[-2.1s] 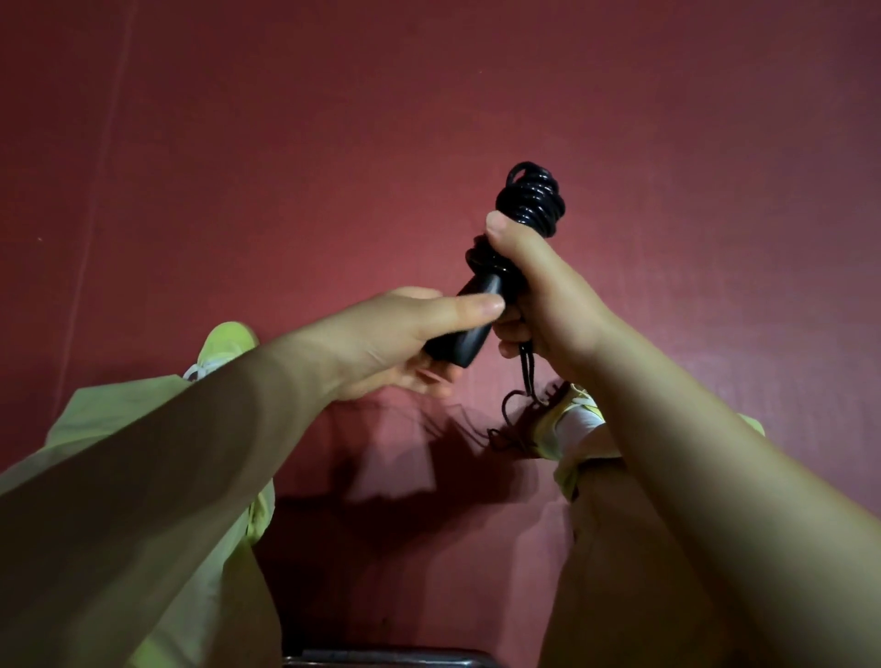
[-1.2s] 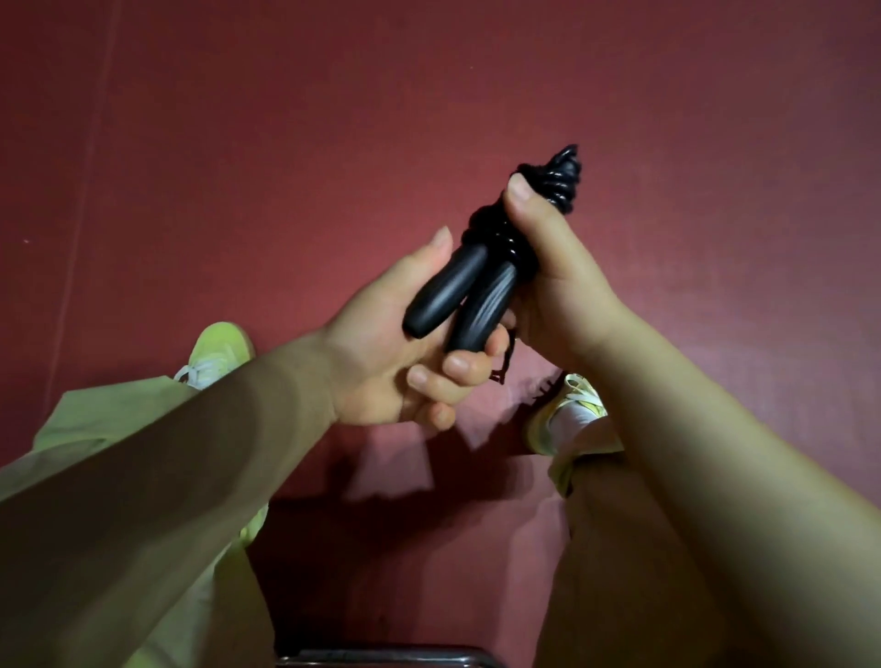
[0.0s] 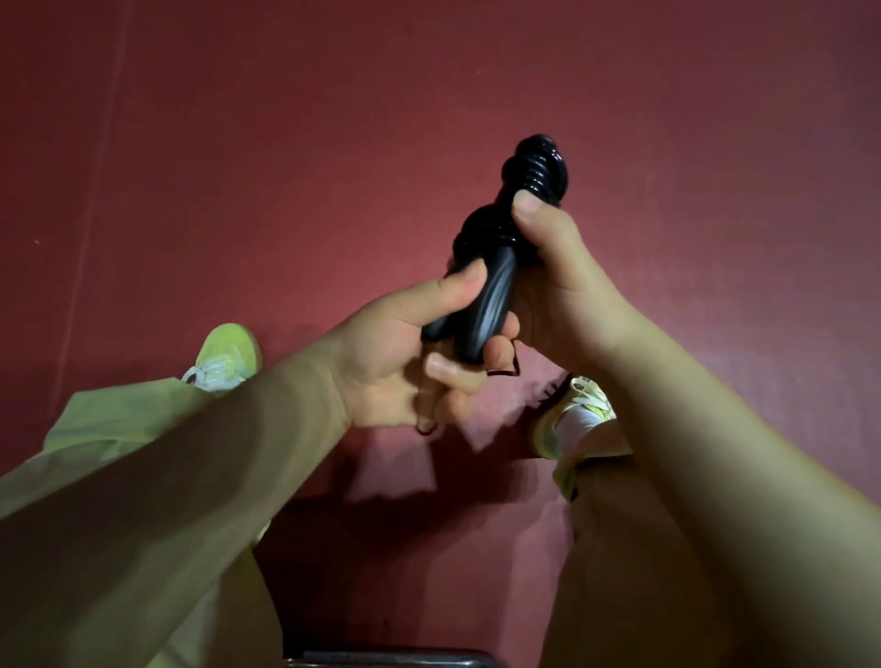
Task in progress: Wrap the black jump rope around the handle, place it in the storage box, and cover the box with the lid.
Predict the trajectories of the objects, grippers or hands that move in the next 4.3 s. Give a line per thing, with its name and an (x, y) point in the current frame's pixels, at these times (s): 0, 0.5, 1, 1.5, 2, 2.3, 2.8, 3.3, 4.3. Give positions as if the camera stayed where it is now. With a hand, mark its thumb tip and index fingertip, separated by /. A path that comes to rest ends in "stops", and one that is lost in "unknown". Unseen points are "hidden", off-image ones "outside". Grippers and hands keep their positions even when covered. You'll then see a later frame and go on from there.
black jump rope: (501, 240) (471, 274) (479, 279) (505, 268) (524, 242) (519, 238) (480, 270) (504, 246) (476, 242)
left hand: (497, 261)/(513, 331) (475, 306)/(477, 336) (495, 321)/(468, 341) (504, 310)/(465, 327) (443, 224)/(523, 343) (456, 228)/(535, 332) (466, 265)/(466, 329) (491, 265)/(517, 326) (478, 265)/(505, 325)
right hand: (495, 196)/(461, 284) (474, 247)/(464, 311) (464, 251)/(472, 299) (460, 240)/(479, 291) (507, 227)/(485, 270) (505, 206)/(495, 259) (471, 237)/(470, 307) (488, 214)/(477, 275) (469, 233)/(472, 290)

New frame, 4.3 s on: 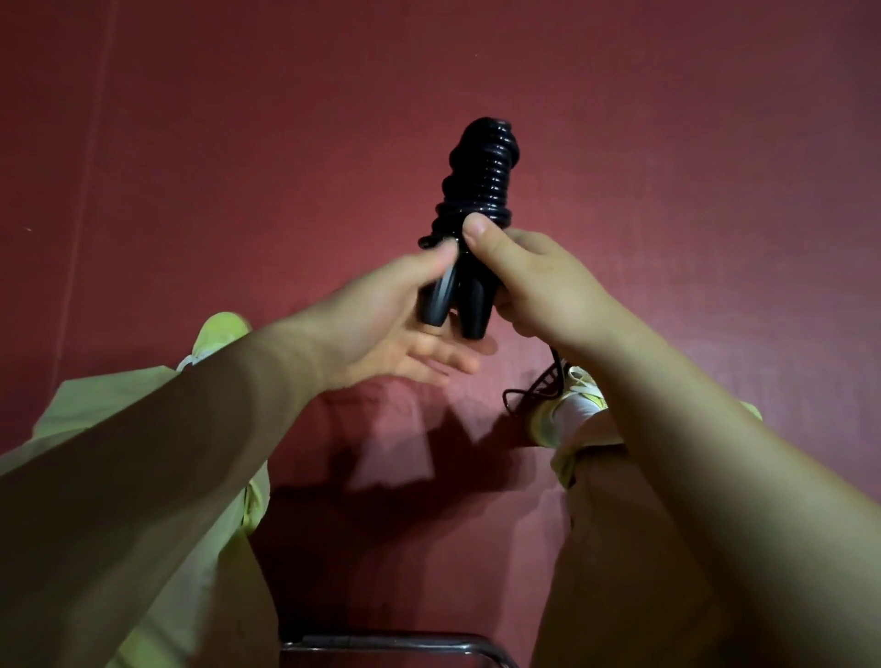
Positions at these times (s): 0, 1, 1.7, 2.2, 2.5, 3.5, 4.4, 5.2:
black jump rope: (469, 223) (499, 235) (486, 252) (488, 240) (486, 252) (479, 269) (475, 283) (471, 310)
left hand: (472, 246)/(500, 309) (490, 296)/(453, 291) (477, 310)/(429, 288) (442, 209)/(482, 327) (473, 257)/(442, 305) (448, 232)/(476, 342) (467, 317)/(468, 283) (488, 332)/(488, 294)
right hand: (463, 214)/(466, 273) (470, 218)/(473, 286) (470, 216)/(496, 281) (485, 220)/(494, 279) (472, 212)/(478, 291) (486, 224)/(494, 298) (491, 237)/(471, 318) (494, 272)/(464, 320)

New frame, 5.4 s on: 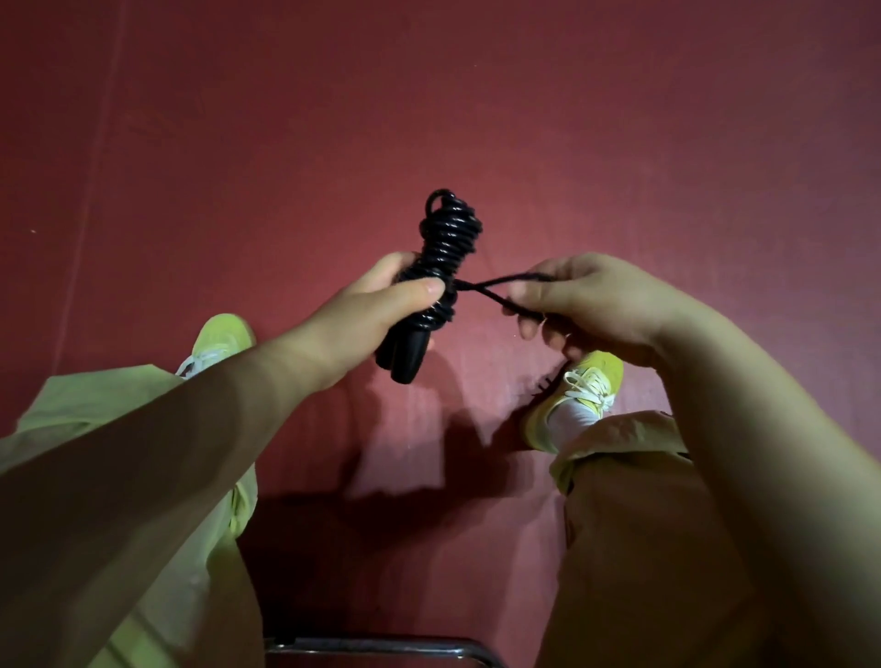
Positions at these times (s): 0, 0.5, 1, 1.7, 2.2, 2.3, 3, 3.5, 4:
black jump rope: (432, 284) (431, 281) (432, 289) (418, 308) (407, 320) (407, 330) (410, 309) (416, 312) (412, 301)
left hand: (443, 292)/(450, 274) (431, 274)/(458, 296) (448, 284)/(452, 300) (462, 291)/(451, 247) (441, 308)/(447, 281) (446, 321)/(445, 282) (434, 295)/(443, 215) (427, 298)/(466, 222) (410, 279)/(462, 208)
right hand: (500, 292)/(502, 309) (560, 219)/(563, 227) (519, 216)/(507, 221) (460, 234)/(482, 225) (453, 251)/(449, 251) (450, 261)/(444, 261) (464, 234)/(453, 237) (470, 231)/(456, 246) (459, 215)/(434, 229)

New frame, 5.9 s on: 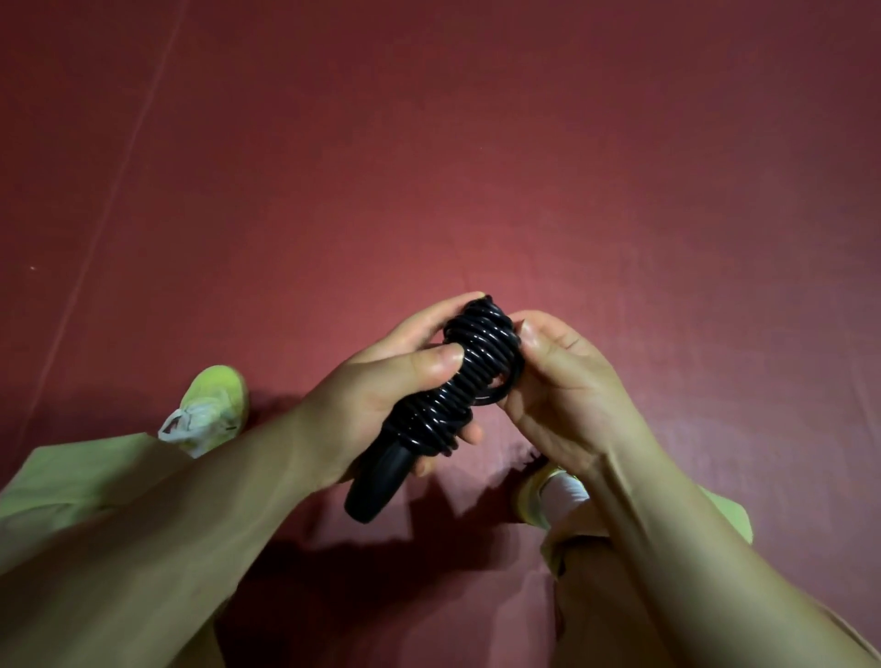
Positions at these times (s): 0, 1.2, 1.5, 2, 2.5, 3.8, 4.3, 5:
black jump rope: (443, 399) (470, 457) (513, 439) outside outside outside hidden hidden
translucent box lid with black handle: hidden hidden hidden outside outside outside (676, 632) (670, 633)
left hand: (469, 358)/(490, 301) (518, 429)/(528, 373) (555, 392)/(557, 336) outside (817, 663)/(738, 632) (717, 617)/(690, 592) (710, 549)/(690, 546) (692, 547)/(690, 517)
right hand: (503, 325)/(472, 325) (508, 308)/(512, 342) (615, 309)/(565, 323) outside outside outside outside outside

